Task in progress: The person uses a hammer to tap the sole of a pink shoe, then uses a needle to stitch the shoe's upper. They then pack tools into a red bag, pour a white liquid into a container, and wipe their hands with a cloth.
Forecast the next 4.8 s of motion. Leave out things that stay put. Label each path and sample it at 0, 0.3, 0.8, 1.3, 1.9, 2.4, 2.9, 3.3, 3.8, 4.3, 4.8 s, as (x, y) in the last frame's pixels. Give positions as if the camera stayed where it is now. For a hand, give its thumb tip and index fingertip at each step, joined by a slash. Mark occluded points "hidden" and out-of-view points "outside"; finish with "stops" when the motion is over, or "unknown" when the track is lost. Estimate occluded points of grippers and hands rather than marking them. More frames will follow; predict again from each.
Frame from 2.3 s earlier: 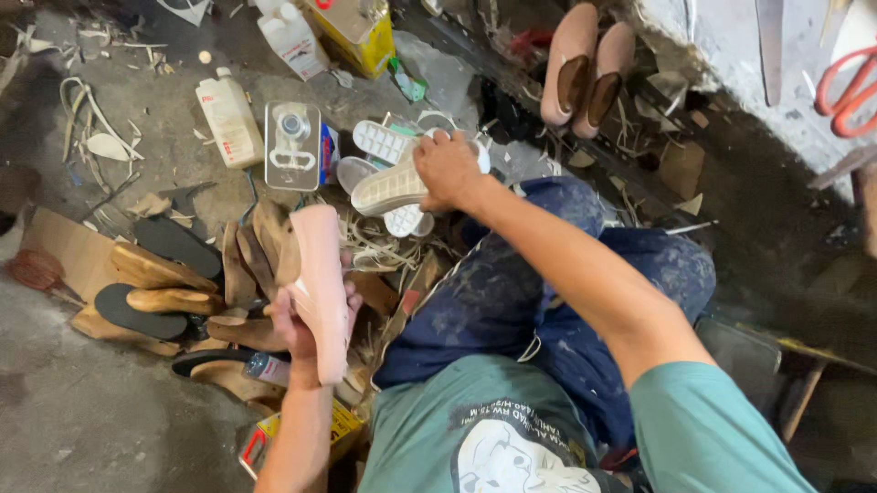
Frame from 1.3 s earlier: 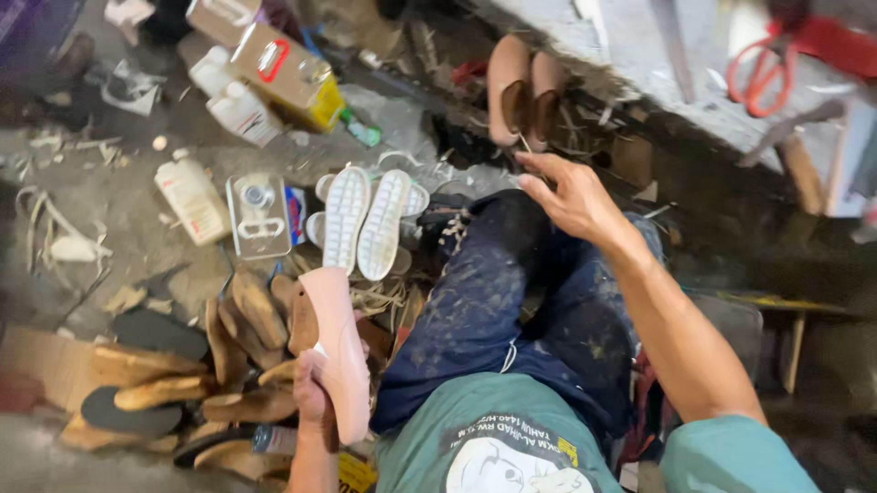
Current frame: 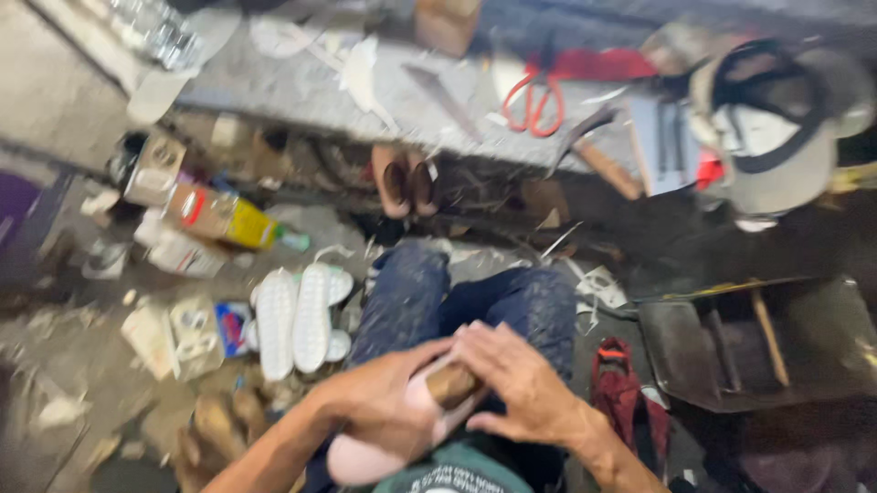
pink shoe on a wooden last: (404, 422) (446, 386) hidden hidden hidden hidden hidden hidden hidden hidden hidden
red camouflage bag: (626, 407) (626, 407) (626, 407) (626, 407) (626, 407) (645, 412) (649, 421) (634, 367) (449, 312) (452, 290) (442, 278)
left hand: (442, 435)/(462, 346) (391, 316)/(447, 336) (423, 347)/(422, 323) (395, 342)/(396, 325) (415, 324)/(416, 304) (432, 326)/(430, 304) (444, 328)/(450, 309) (572, 437)/(593, 403) (441, 433)/(437, 435) (449, 391)/(457, 394) (435, 383)/(402, 340)
right hand: (468, 432)/(458, 358) (526, 420)/(510, 378) unknown

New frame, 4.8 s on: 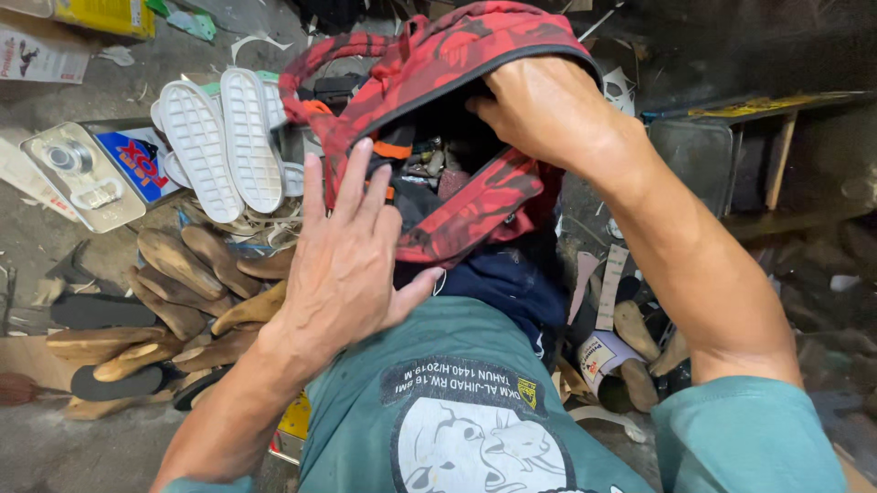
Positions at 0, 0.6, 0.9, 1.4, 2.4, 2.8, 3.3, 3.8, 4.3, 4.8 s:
red camouflage bag: (445, 130) (459, 149) (497, 144) (487, 144) (479, 155) (468, 157) (486, 135) (487, 148) (493, 137) (505, 137)
left hand: (441, 287)/(390, 230) (423, 304)/(430, 246) (468, 275)/(454, 235) (469, 264)/(470, 235) (479, 270)/(465, 273) (459, 281)/(468, 265) (465, 262)/(445, 238) (454, 249)/(452, 235) (488, 195)/(520, 100) (494, 206)/(556, 79)
right hand: (481, 108)/(458, 61) (502, 149)/(475, 102) (579, 187)/(552, 108) (576, 192)/(563, 163) (499, 220)/(494, 185) (487, 219)/(483, 180) (548, 113)/(549, 84) (523, 201)/(511, 204) (559, 206)/(569, 107) (579, 186)/(577, 134)

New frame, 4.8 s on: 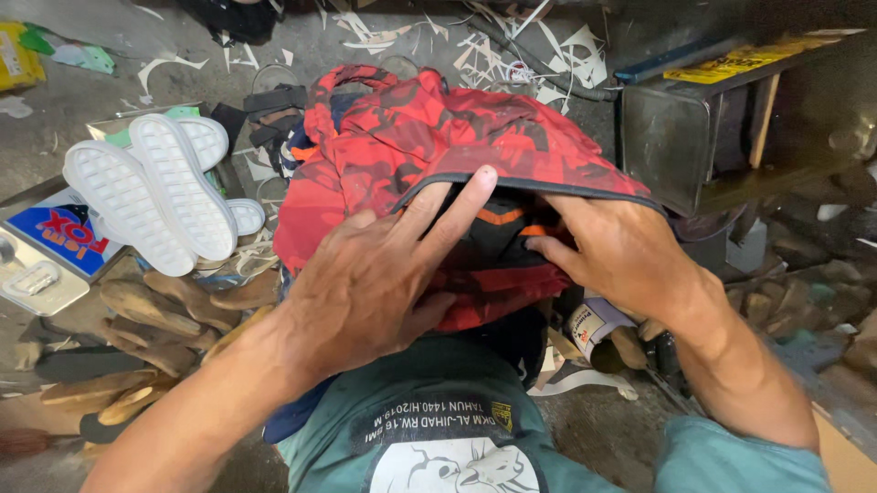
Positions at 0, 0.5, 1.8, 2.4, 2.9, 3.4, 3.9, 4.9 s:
red camouflage bag: (452, 185) (376, 183) (351, 207) (347, 214) (367, 219) (388, 229) (396, 281) (402, 248)
left hand: (439, 307)/(483, 185) (321, 307)/(261, 161) (234, 286)/(230, 288) (242, 248)/(232, 252) (281, 306)/(267, 280) (324, 348)/(272, 307) (296, 395)/(284, 362) (350, 322)/(312, 275)
right hand: (535, 250)/(526, 194) (440, 210)/(398, 169) (396, 274)/(369, 269) (360, 311)/(352, 307) (359, 314)/(344, 304) (347, 349)/(343, 326) (336, 375)/(294, 355) outside

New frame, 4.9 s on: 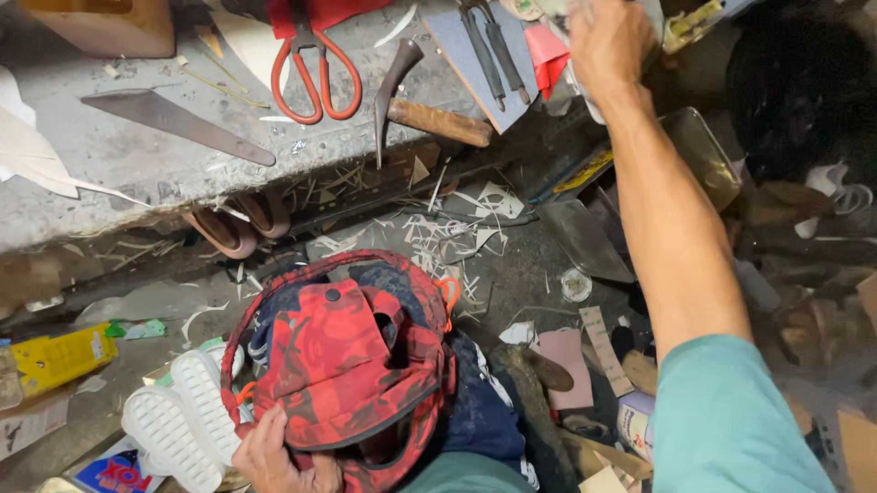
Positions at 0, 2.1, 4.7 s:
red camouflage bag: (349, 377) (295, 389) outside
left hand: (315, 450)/(282, 419) (275, 448)/(255, 424) outside
right hand: (576, 10)/(589, 15) (102, 123)/(75, 84) (494, 359)/(486, 351)

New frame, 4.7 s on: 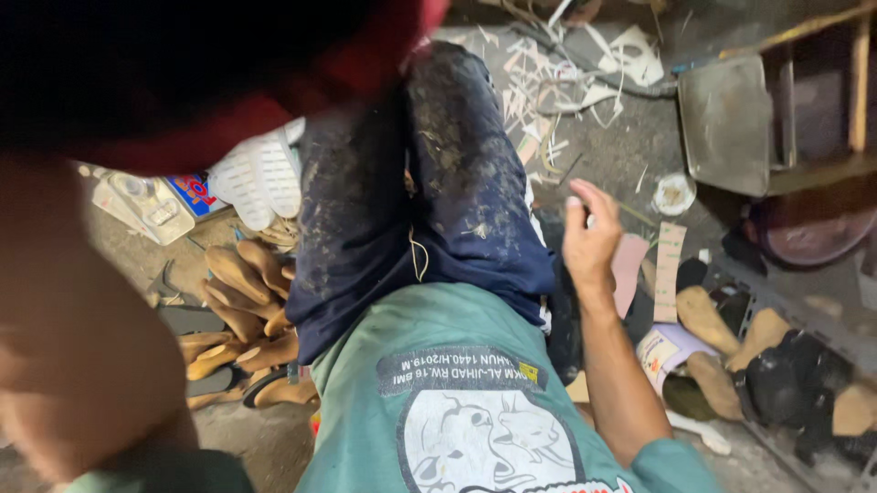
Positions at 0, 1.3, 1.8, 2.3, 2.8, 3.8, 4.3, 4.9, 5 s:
red camouflage bag: (247, 68) (378, 101) (362, 104) (360, 99) (372, 89) (426, 69) (419, 59) (414, 67) (410, 64)
left hand: (34, 125)/(85, 153) (356, 232)/(339, 206) (337, 218)/(307, 199) (328, 220)/(303, 198) (352, 202)/(326, 161) (428, 117)/(422, 138) (440, 98)/(452, 80) (382, 165)/(392, 171) (374, 148)/(402, 141)
right hand: (575, 206)/(571, 193) (410, 169)/(390, 136) (403, 154)/(398, 137) (385, 158)/(359, 153) (443, 100)/(441, 89) (507, 100)/(499, 78) (509, 47)/(504, 33) (491, 77)/(517, 91) (489, 85)/(513, 88)

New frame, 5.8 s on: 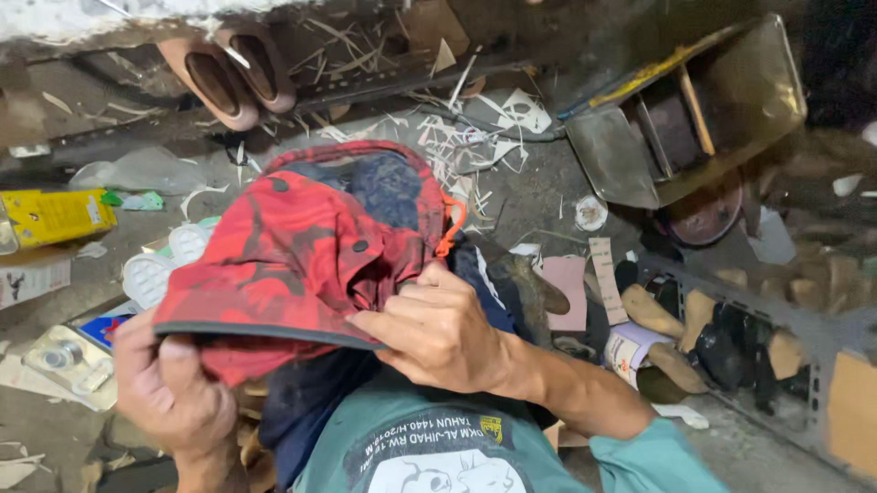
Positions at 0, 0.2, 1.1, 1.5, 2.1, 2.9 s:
red camouflage bag: (302, 267) (326, 330) (571, 188) (559, 173) stops
left hand: (177, 335)/(187, 325) (182, 427)/(152, 430) (247, 307)/(149, 296) (275, 270)/(188, 240) (262, 274)/(173, 244) (271, 269)/(184, 237)
right hand: (373, 340)/(355, 318) (507, 445)/(477, 389) (598, 215)/(603, 212) (589, 136)/(585, 124) outside outside

